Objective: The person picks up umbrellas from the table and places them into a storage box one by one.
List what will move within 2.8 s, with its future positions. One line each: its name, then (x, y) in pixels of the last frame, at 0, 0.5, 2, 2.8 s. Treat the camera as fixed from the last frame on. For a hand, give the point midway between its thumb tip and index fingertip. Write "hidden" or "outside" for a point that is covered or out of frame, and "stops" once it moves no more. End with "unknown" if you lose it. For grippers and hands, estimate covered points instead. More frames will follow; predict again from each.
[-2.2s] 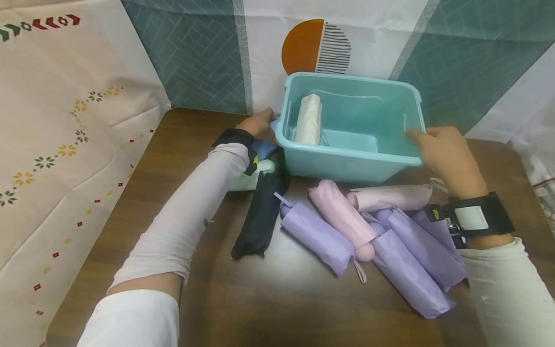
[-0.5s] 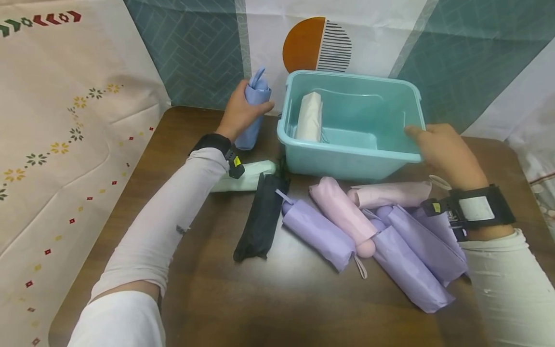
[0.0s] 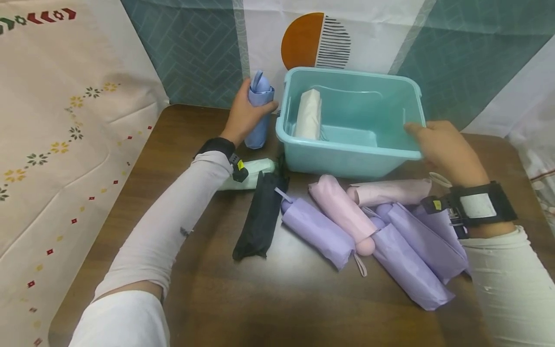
light blue folded umbrella: (258, 113) (256, 112) (254, 102) (266, 59)
left hand: (265, 91) (262, 92) (258, 80) (274, 36)

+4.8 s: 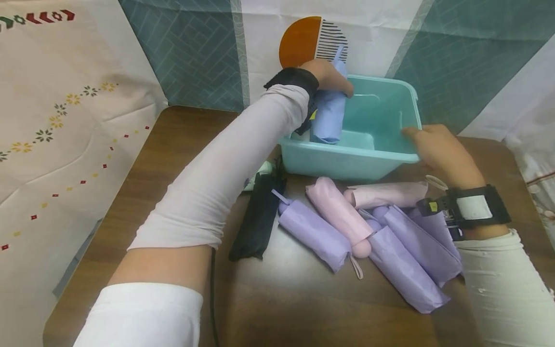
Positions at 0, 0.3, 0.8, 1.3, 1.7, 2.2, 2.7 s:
light blue folded umbrella: (330, 106) (332, 113) (330, 122) (329, 129) stops
left hand: (338, 87) (340, 94) (344, 103) (340, 116) (327, 114) (331, 102) (332, 92)

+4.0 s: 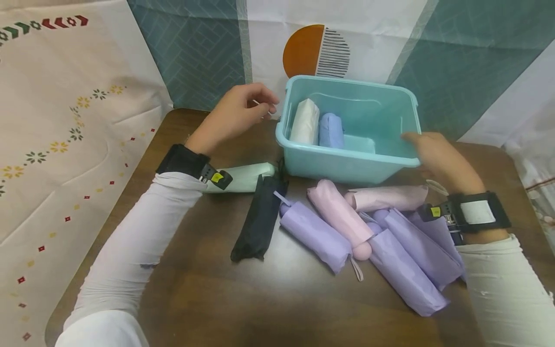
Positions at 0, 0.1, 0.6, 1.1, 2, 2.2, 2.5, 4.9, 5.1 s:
mint green folded umbrella: (238, 178) (238, 178) (238, 178) (240, 179) (238, 160) (244, 155) (251, 150) (244, 145) (253, 134)
left hand: (270, 104) (263, 112) (246, 143) (251, 173) (252, 146) (253, 138) (250, 134) (249, 121) (258, 107)
right hand: (403, 135) (403, 134) (402, 136) (403, 135) (403, 136) (402, 137) (403, 147) (402, 143) (406, 149)

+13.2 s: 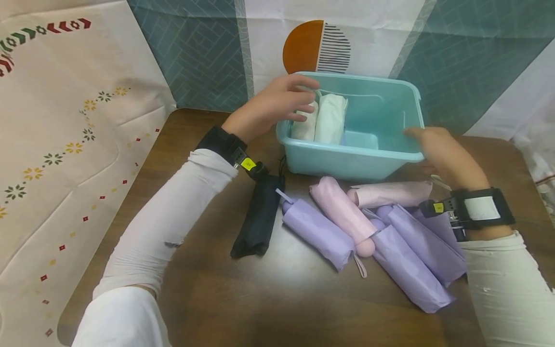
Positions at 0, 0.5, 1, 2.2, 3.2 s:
left hand: (315, 91) (274, 92) (249, 125) (255, 168) (262, 187)
right hand: (404, 133) (403, 129) (403, 129) (405, 142) (405, 148)

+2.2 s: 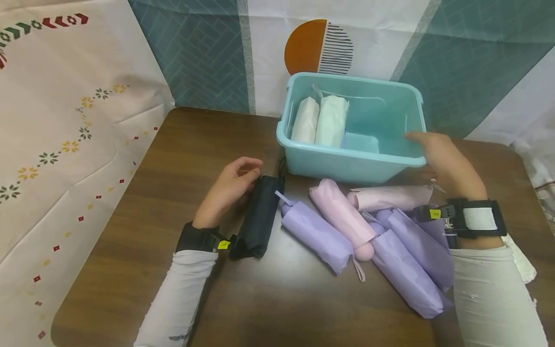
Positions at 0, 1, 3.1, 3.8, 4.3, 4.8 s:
black folded umbrella: (258, 214) (260, 214) (248, 200) (246, 198) (247, 196) (253, 190)
left hand: (257, 168) (264, 188) (259, 178) (260, 175) (262, 170) (276, 167)

